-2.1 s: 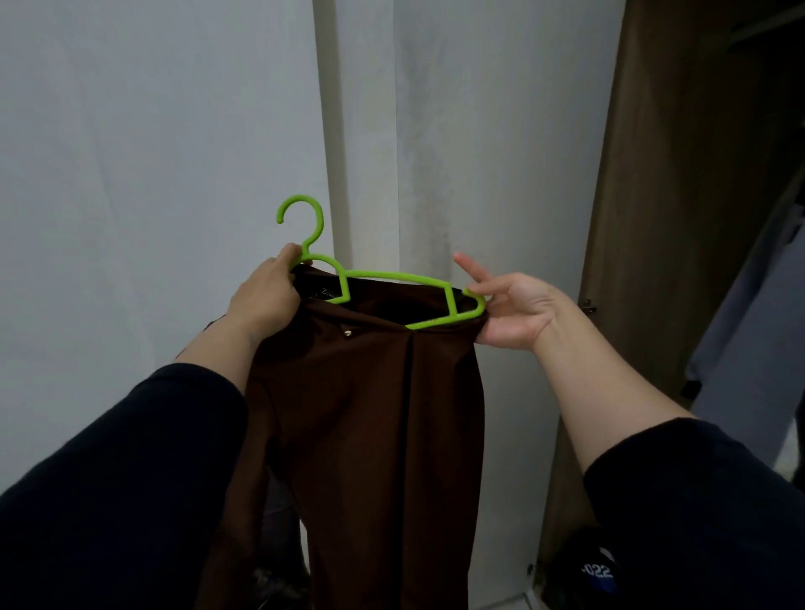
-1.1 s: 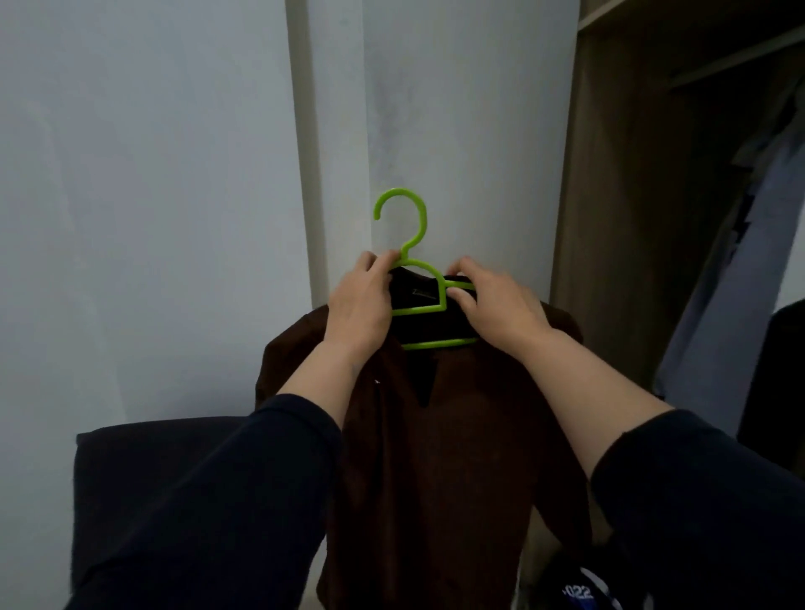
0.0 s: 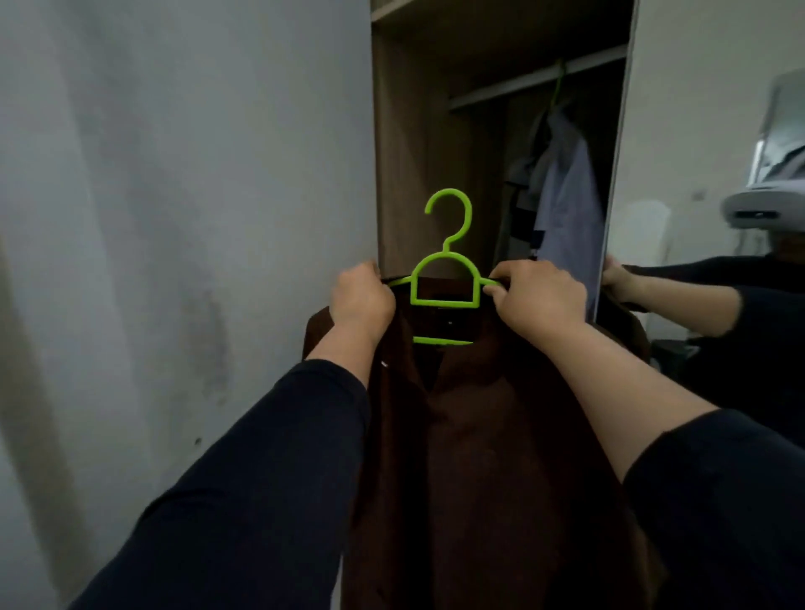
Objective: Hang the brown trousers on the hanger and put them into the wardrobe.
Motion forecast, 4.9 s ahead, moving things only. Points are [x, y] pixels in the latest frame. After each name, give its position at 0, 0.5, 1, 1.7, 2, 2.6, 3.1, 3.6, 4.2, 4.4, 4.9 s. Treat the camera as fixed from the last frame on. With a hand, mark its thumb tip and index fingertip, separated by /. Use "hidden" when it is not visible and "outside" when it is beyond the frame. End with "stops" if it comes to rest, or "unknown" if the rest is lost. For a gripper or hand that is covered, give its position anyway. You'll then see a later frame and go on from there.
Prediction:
green plastic hanger: [445, 280] [456, 250] [475, 207] [498, 76] [500, 98] [496, 128] stops
brown garment: [478, 472] [477, 428] [470, 348] [492, 241] [508, 247] [487, 264] [421, 264] stops
blue-gray jacket: [566, 208] [566, 208] [543, 296] [542, 249] [543, 247] [542, 282] [495, 296] stops
white wardrobe door: [239, 277] [239, 277] [239, 277] [239, 277] [239, 277] [239, 277] [239, 277] [239, 277] [252, 304] [279, 318] [429, 335]
left hand: [375, 285]/[379, 285] [480, 252]/[490, 261] [480, 227]/[479, 228] [500, 95]/[491, 92] [504, 120]/[501, 115] [476, 162]/[480, 149] [397, 271]/[407, 261] [193, 309]/[189, 273] [164, 323]/[144, 329] [203, 332]/[182, 337] [436, 360]/[414, 320]
right hand: [486, 279]/[487, 273] [494, 268]/[488, 275] [544, 185]/[558, 158] [530, 151]/[543, 128] [530, 153]/[543, 129] [524, 184]/[536, 148] [456, 285]/[455, 239] [281, 358]/[282, 311] [224, 395]/[260, 330] [237, 417]/[277, 342] [440, 448]/[419, 372]

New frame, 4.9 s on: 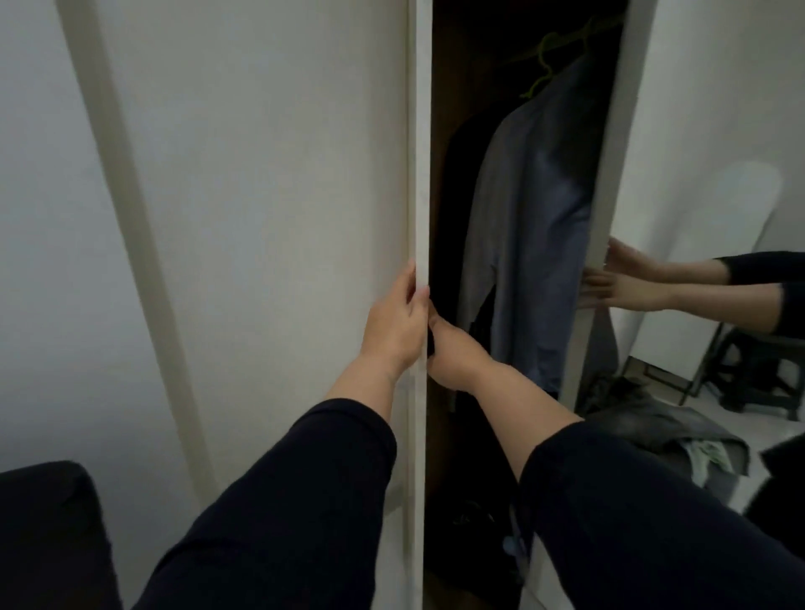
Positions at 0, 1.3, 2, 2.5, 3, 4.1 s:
white wardrobe door: [420, 264] [490, 259] [522, 323] stops
left hand: [424, 283]/[414, 255] [551, 333]/[559, 269] outside outside unknown
right hand: [429, 354]/[420, 298] [611, 332]/[601, 280] outside outside unknown

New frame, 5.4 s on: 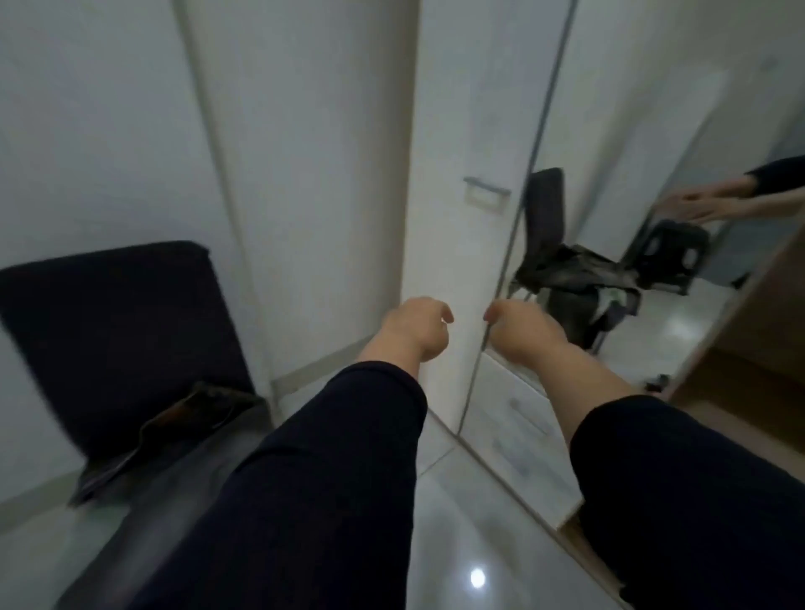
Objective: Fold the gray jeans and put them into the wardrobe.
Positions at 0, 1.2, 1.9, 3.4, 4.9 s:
gray jeans: [176, 484] [152, 481] [179, 480] [438, 301] [428, 252]
left hand: [439, 321]/[450, 317] [71, 484]/[89, 466] [88, 486]/[93, 468] [354, 169]/[379, 165] [422, 65]/[434, 59]
right hand: [502, 323]/[485, 310] [188, 413]/[178, 409] [209, 399]/[201, 394] [549, 211]/[534, 184] [493, 175]/[478, 164]

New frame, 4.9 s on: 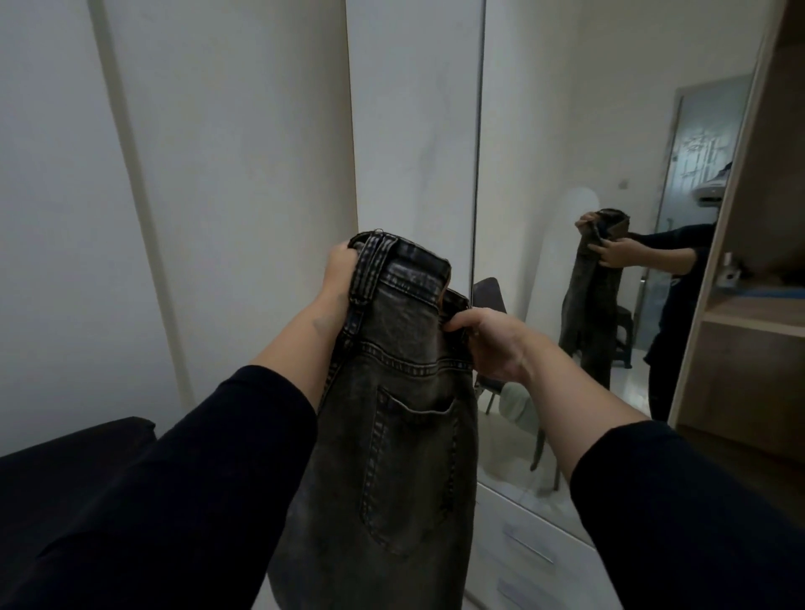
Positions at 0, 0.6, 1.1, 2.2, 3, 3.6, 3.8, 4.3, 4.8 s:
gray jeans: [396, 428] [465, 415] [491, 399] [384, 347] [411, 371] [422, 362] [416, 348] [390, 420] [376, 396]
left hand: [365, 254]/[375, 255] [348, 293]/[357, 260] [443, 276]/[426, 257] [388, 172]/[369, 166] [316, 316]/[372, 362] [387, 355]/[381, 358] [376, 295]/[387, 304] [350, 292]/[356, 303] [359, 323]/[352, 325]
right hand: [442, 333]/[427, 326] [469, 280]/[471, 287] [516, 187]/[517, 226] [416, 403]/[423, 378] [429, 276]/[421, 272] [448, 274]/[445, 251] [453, 255]/[440, 253] [442, 321]/[433, 335] [407, 284]/[406, 287]

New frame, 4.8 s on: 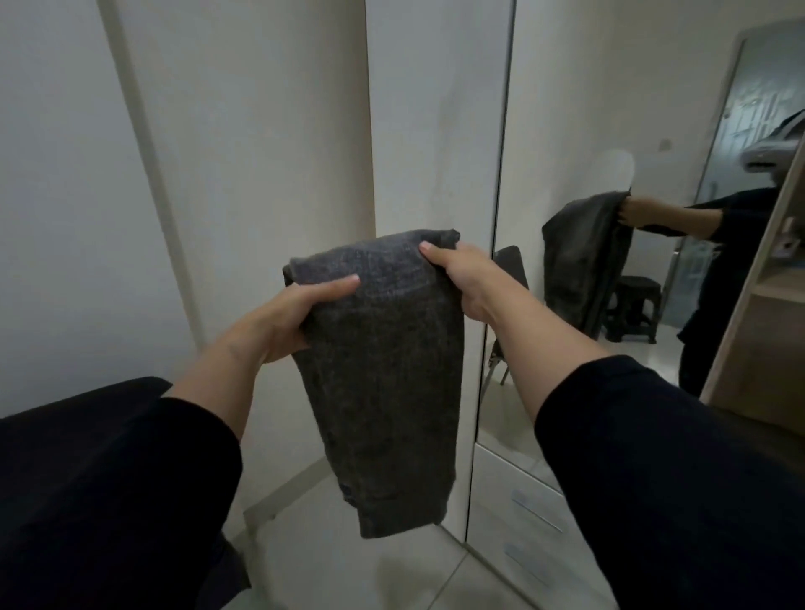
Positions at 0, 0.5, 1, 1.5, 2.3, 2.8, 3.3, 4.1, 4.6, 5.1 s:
gray jeans: [384, 365] [403, 411] [369, 367] [338, 365] [364, 342] [366, 314] [387, 412] [353, 414] [357, 407] [373, 396]
left hand: [366, 287]/[360, 290] [376, 285]/[365, 273] [316, 241]/[313, 247] [262, 215]/[277, 219] [388, 339]/[344, 310] [383, 339]/[343, 308] [360, 303]/[368, 298] [291, 284]/[315, 305] [300, 289]/[327, 287] [303, 308]/[293, 290]
right hand: [420, 246]/[420, 250] [448, 279]/[454, 277] [428, 255]/[430, 254] [373, 280]/[388, 247] [368, 229]/[372, 221] [368, 192]/[376, 180] [418, 321]/[429, 337] [425, 293]/[410, 306] [443, 275]/[414, 309] [412, 310]/[439, 260]

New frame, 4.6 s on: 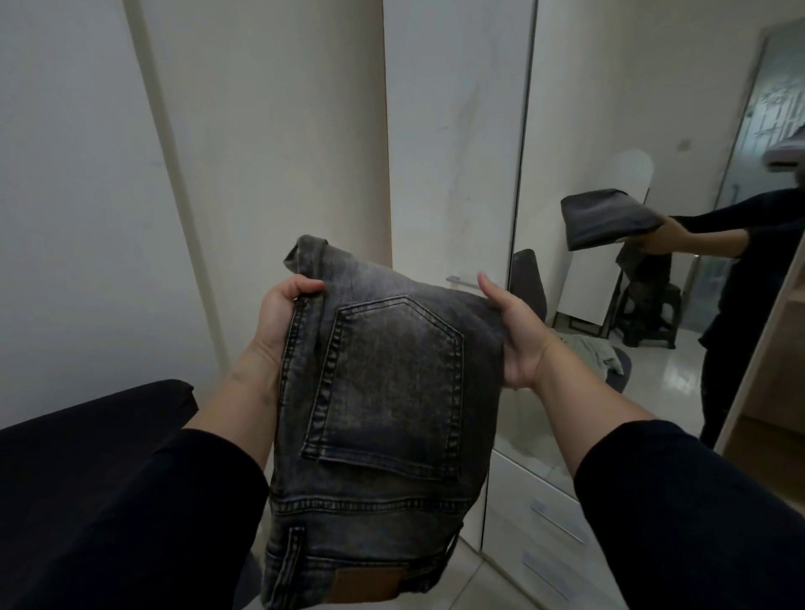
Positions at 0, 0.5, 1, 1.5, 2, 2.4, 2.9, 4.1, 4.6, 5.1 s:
gray jeans: [384, 415] [397, 403] [400, 454] [413, 416] [516, 371] [666, 373] outside outside outside outside
left hand: [329, 296]/[356, 294] [327, 314]/[316, 296] [342, 362]/[347, 381] [403, 374]/[375, 320] [425, 370]/[453, 405] [529, 337]/[594, 374] [759, 437]/[698, 396] [777, 498]/[785, 481] outside outside
right hand: [469, 281]/[439, 315] [437, 317]/[462, 265] [442, 398]/[443, 341] [431, 361]/[428, 350] [558, 294]/[560, 314] [767, 323]/[765, 349] outside outside outside outside

